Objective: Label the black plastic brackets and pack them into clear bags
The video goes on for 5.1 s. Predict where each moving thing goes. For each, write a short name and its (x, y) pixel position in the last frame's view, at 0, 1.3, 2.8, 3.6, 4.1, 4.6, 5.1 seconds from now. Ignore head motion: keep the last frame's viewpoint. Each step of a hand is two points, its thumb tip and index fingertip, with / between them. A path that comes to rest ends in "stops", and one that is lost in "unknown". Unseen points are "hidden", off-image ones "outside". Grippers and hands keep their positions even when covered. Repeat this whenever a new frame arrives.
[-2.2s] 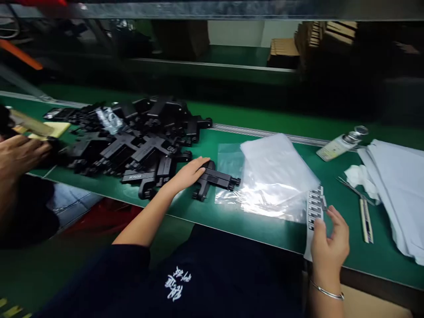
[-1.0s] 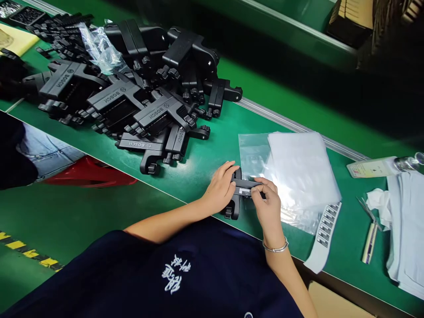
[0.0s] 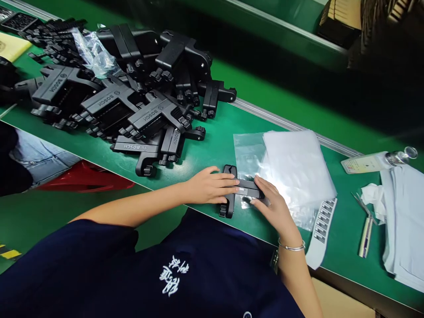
black plastic bracket: (238, 188) (312, 227) (303, 239) (284, 221) (288, 230) (285, 222) (281, 222)
clear plastic bag: (258, 168) (253, 169) (237, 147) (236, 165) (234, 159) stops
small barcode label: (242, 192) hidden hidden (294, 236) hidden hidden hidden
left hand: (227, 201)/(239, 193) (248, 218)/(262, 201) (250, 179)/(253, 171) (243, 189)/(247, 188) (246, 187)/(253, 186) (244, 190)/(249, 190) (242, 188)/(246, 190)
right hand: (253, 198)/(255, 178) (303, 237)/(319, 231) (305, 249)/(320, 240) (290, 235)/(304, 226) (287, 234)/(302, 228) (301, 232)/(289, 228) (295, 228)/(281, 232)

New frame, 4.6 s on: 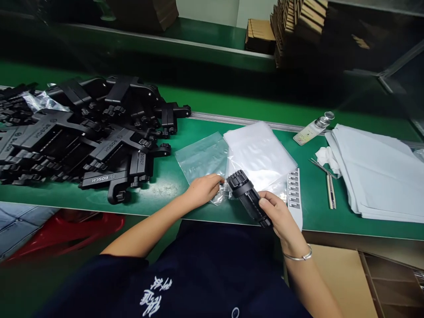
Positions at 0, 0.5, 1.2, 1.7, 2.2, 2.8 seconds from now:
black plastic bracket: (248, 197) (246, 198) (239, 185) (238, 175) (216, 198) (209, 195)
clear plastic bag: (204, 164) (203, 165) (215, 165) (220, 162) (235, 204) (238, 180)
left hand: (216, 185)/(222, 184) (213, 184)/(219, 184) (213, 197)/(219, 204) (231, 199)/(237, 202) (227, 197)/(243, 189) (209, 189)/(215, 165)
right hand: (259, 199)/(255, 202) (255, 198)/(250, 207) (240, 196)/(248, 190) (240, 186)/(245, 182) (222, 199)/(219, 183) (276, 185)/(273, 183)

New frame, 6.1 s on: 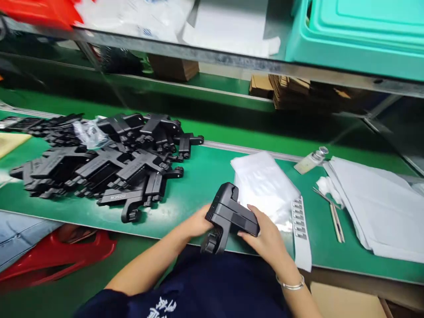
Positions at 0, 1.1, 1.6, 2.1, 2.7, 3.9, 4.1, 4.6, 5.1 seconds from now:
black plastic bracket: (230, 216) (249, 226) (245, 225) (234, 219) (229, 217) (231, 204) (248, 211) (253, 221) (253, 220)
left hand: (229, 216)/(235, 207) (241, 246)/(239, 208) (233, 238)/(233, 208) (224, 221)/(223, 201) (217, 197)/(219, 196) (215, 183)/(226, 192) (232, 190)/(237, 186) (247, 199)/(250, 192) (234, 208)/(239, 196)
right hand: (243, 227)/(246, 203) (259, 235)/(259, 216) (256, 240)/(257, 219) (267, 223)/(259, 227) (262, 218)/(256, 214) (239, 227)/(242, 225) (264, 214)/(262, 207) (264, 215)/(255, 210) (272, 224)/(265, 215)

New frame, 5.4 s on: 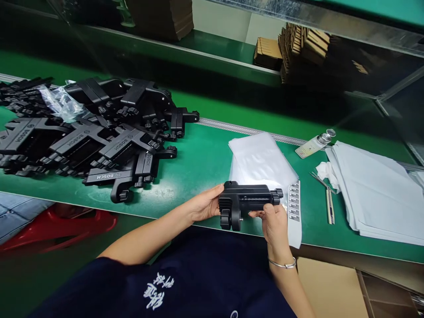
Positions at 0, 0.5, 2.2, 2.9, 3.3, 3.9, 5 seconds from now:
black plastic bracket: (246, 201) (215, 188) (219, 179) (212, 194) stops
left hand: (226, 184)/(233, 187) (217, 167)/(220, 166) (227, 172)/(232, 163) (207, 184)/(214, 176) (207, 184)/(214, 176) (205, 185)/(212, 177) (209, 208)/(218, 190)
right hand: (264, 202)/(260, 199) (294, 215)/(291, 215) (305, 217)/(304, 208) (222, 188)/(223, 194) (221, 188)/(222, 194) (219, 188)/(221, 193) (226, 196)/(222, 182)

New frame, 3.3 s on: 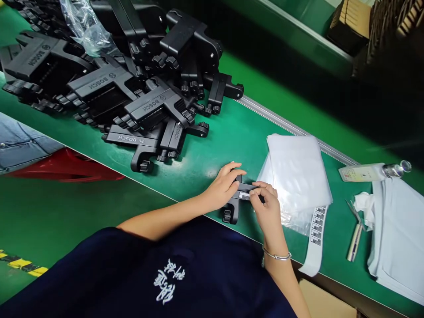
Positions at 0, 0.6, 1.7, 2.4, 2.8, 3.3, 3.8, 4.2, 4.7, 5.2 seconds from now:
black plastic bracket: (237, 194) (237, 194) (240, 194) (243, 196) (245, 194) (245, 194) (245, 193) (245, 194) stops
cream utility knife: (354, 242) (354, 242) (354, 242) (347, 236) (288, 236) (287, 237) (287, 234) (286, 232) (284, 225) (349, 234)
left hand: (236, 181)/(245, 175) (236, 183)/(245, 176) (232, 208)/(246, 192) (236, 205)/(249, 194) (243, 202)/(249, 193) stops
right hand: (252, 191)/(250, 198) (250, 192)/(249, 198) (255, 204)/(255, 186) (346, 240)/(340, 231) (300, 229)/(295, 215) (273, 220)/(272, 218) (272, 219)/(272, 219) (272, 219)/(271, 219) (274, 217)/(273, 217) (340, 229)/(341, 224)

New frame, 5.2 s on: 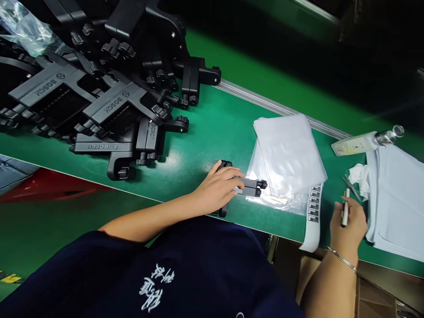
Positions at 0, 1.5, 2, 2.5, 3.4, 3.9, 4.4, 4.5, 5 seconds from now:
cream utility knife: (345, 208) (333, 198) stops
left hand: (233, 190)/(241, 191) (227, 198)/(234, 182) (227, 198)/(234, 181) (227, 198)/(234, 182) (230, 210)/(240, 195) (202, 191)/(212, 175) (226, 192)/(229, 195) (233, 186)/(233, 188) (238, 192)/(243, 181)
right hand: (336, 205)/(337, 200) (245, 190)/(246, 196) (244, 189)/(245, 195) (244, 189)/(245, 196) (252, 196)/(251, 188) (253, 198)/(252, 183) (247, 199)/(246, 179) stops

